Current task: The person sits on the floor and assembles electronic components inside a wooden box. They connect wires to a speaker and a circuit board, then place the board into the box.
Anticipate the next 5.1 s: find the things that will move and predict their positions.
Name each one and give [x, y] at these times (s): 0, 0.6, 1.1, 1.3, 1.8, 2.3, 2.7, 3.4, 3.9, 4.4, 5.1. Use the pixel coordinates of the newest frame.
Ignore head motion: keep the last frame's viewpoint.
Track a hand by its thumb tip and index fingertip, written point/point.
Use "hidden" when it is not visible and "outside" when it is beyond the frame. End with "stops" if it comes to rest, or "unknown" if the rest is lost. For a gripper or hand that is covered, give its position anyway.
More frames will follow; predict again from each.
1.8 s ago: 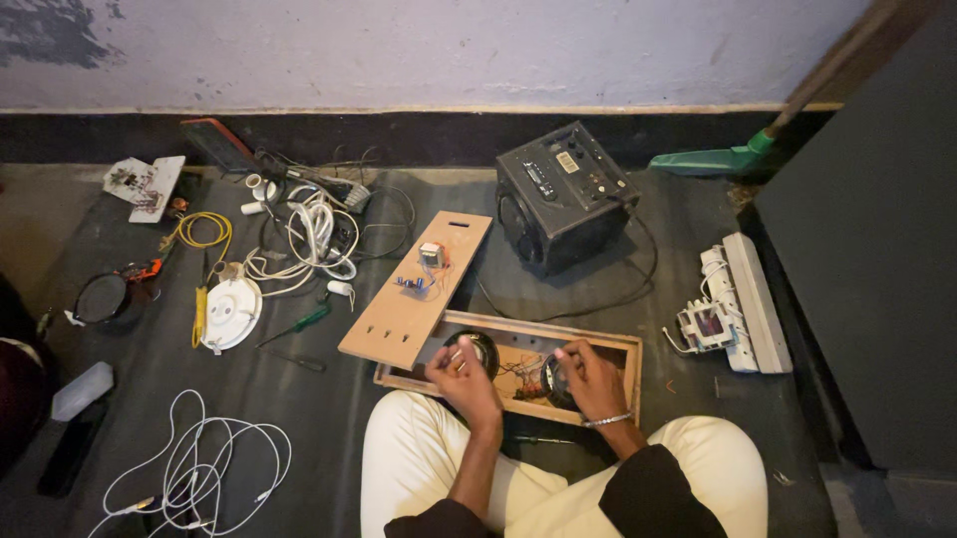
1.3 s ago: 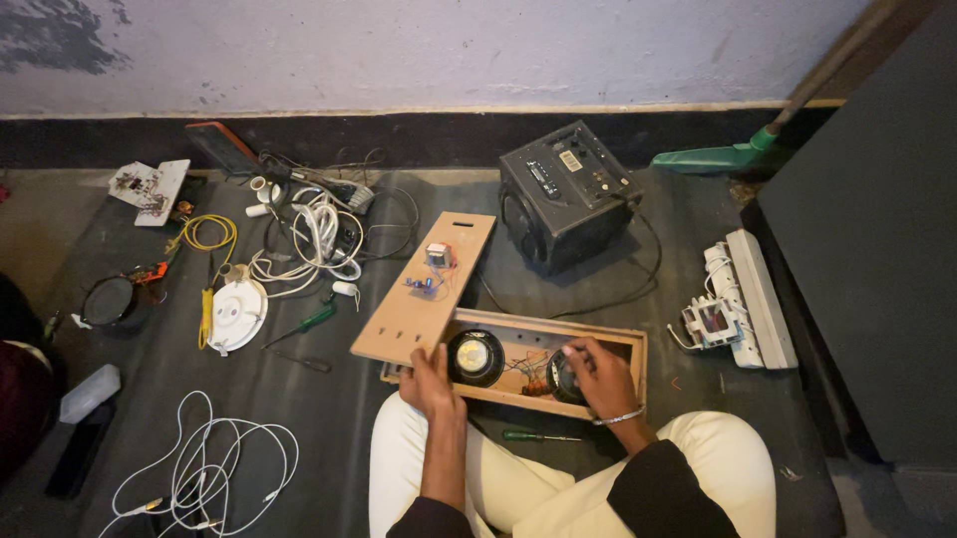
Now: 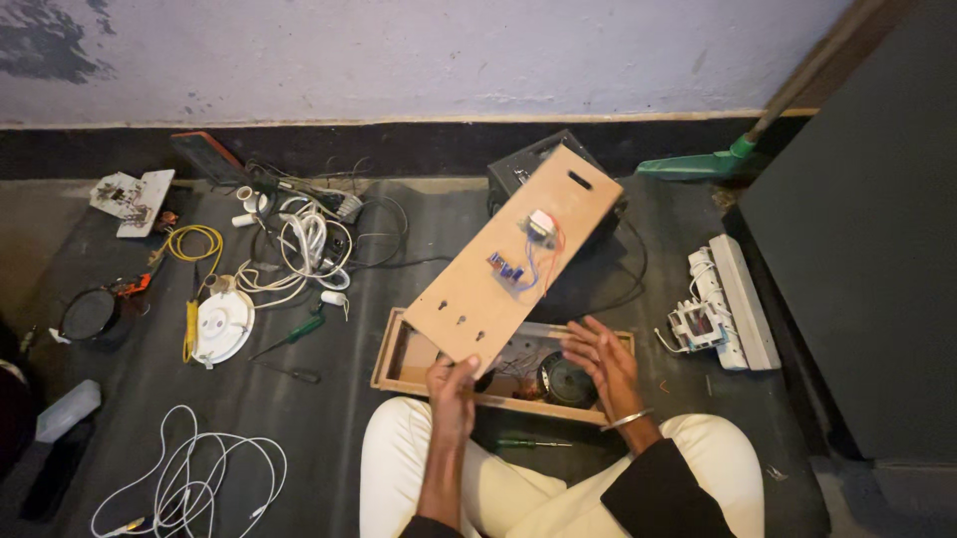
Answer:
wooden panel with circuit board and transformer: [516, 257] [537, 310] [541, 312] [539, 318] stops
left hand: [474, 360]/[478, 345] [425, 347]/[416, 332] [447, 355]/[422, 329] [452, 352]/[435, 337] [483, 355]/[473, 357] [528, 370]/[517, 351] [534, 373]/[522, 349] [532, 370]/[530, 360] stops
right hand: [604, 336]/[588, 318] [596, 346]/[602, 328] [589, 351]/[590, 333] [587, 349]/[586, 336] [584, 352]/[580, 343] [584, 352]/[578, 348] [585, 345]/[576, 346] [580, 351]/[574, 349] [577, 355]/[571, 347] [575, 357]/[576, 345] [574, 361]/[570, 351]

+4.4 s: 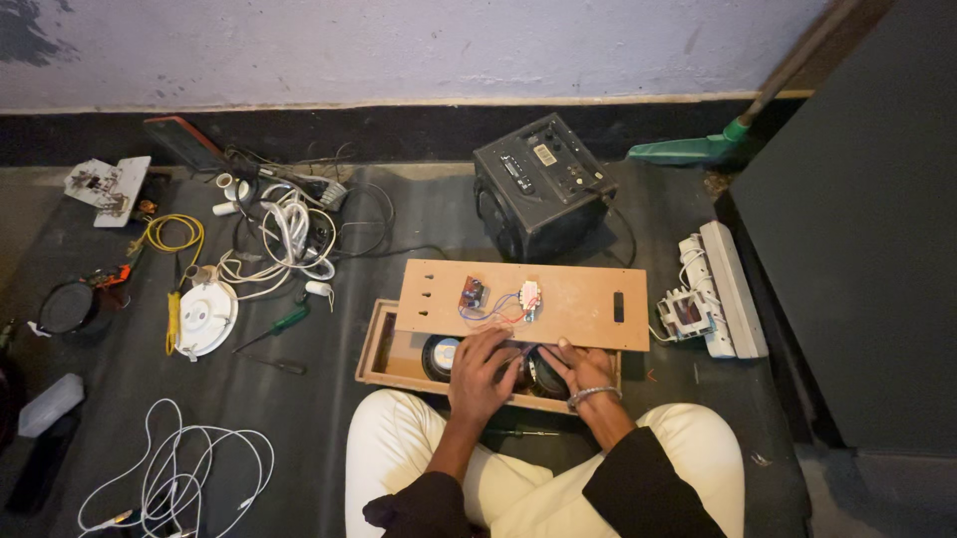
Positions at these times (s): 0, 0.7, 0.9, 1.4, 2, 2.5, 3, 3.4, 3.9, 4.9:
right hand: [562, 343]/[563, 331] [561, 347]/[557, 337] [560, 347]/[558, 336] [562, 344]/[561, 338] [561, 347]/[563, 335] [561, 345]/[562, 332] [548, 350]/[545, 364] [530, 357]/[527, 331] [530, 358]/[531, 353] [524, 365]/[527, 355]

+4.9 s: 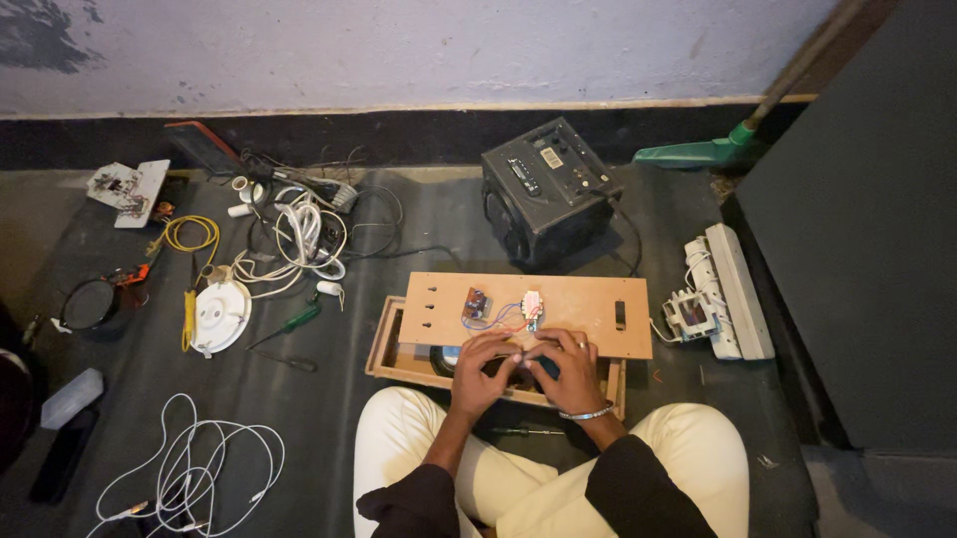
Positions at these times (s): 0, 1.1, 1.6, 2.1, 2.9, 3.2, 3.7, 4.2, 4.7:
right hand: [528, 366]/[530, 356] [538, 352]/[538, 340] [525, 353]/[521, 333] [509, 348]/[501, 332] [548, 355]/[548, 346] [551, 350]/[553, 341] [541, 363]/[539, 348] stops

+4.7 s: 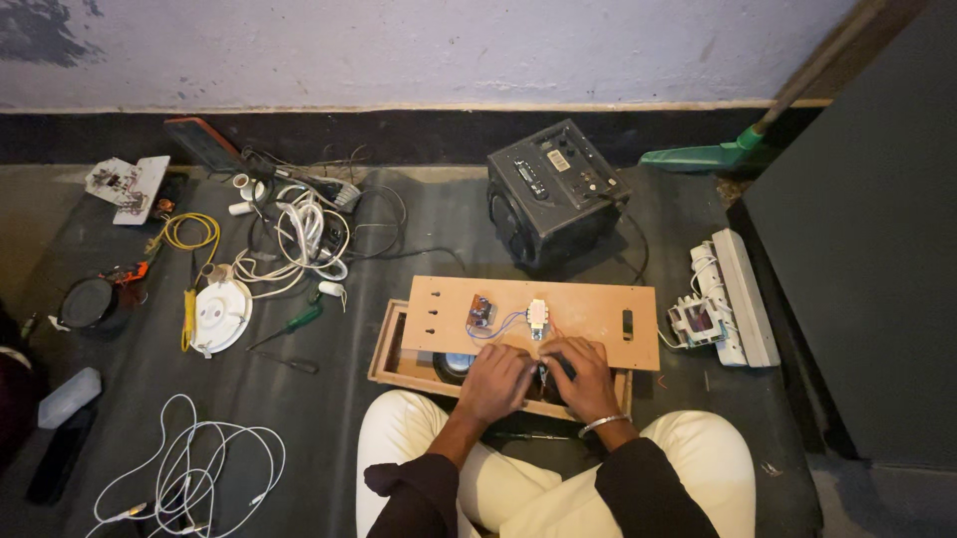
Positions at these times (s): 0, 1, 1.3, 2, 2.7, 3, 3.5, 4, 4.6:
right hand: [547, 359]/[546, 352] [540, 365]/[541, 355] [548, 353]/[555, 348] [557, 353]/[557, 345] [553, 352]/[555, 344] [554, 354]/[553, 345] [554, 349]/[559, 343] [551, 353]/[554, 345] [557, 347]/[562, 341]

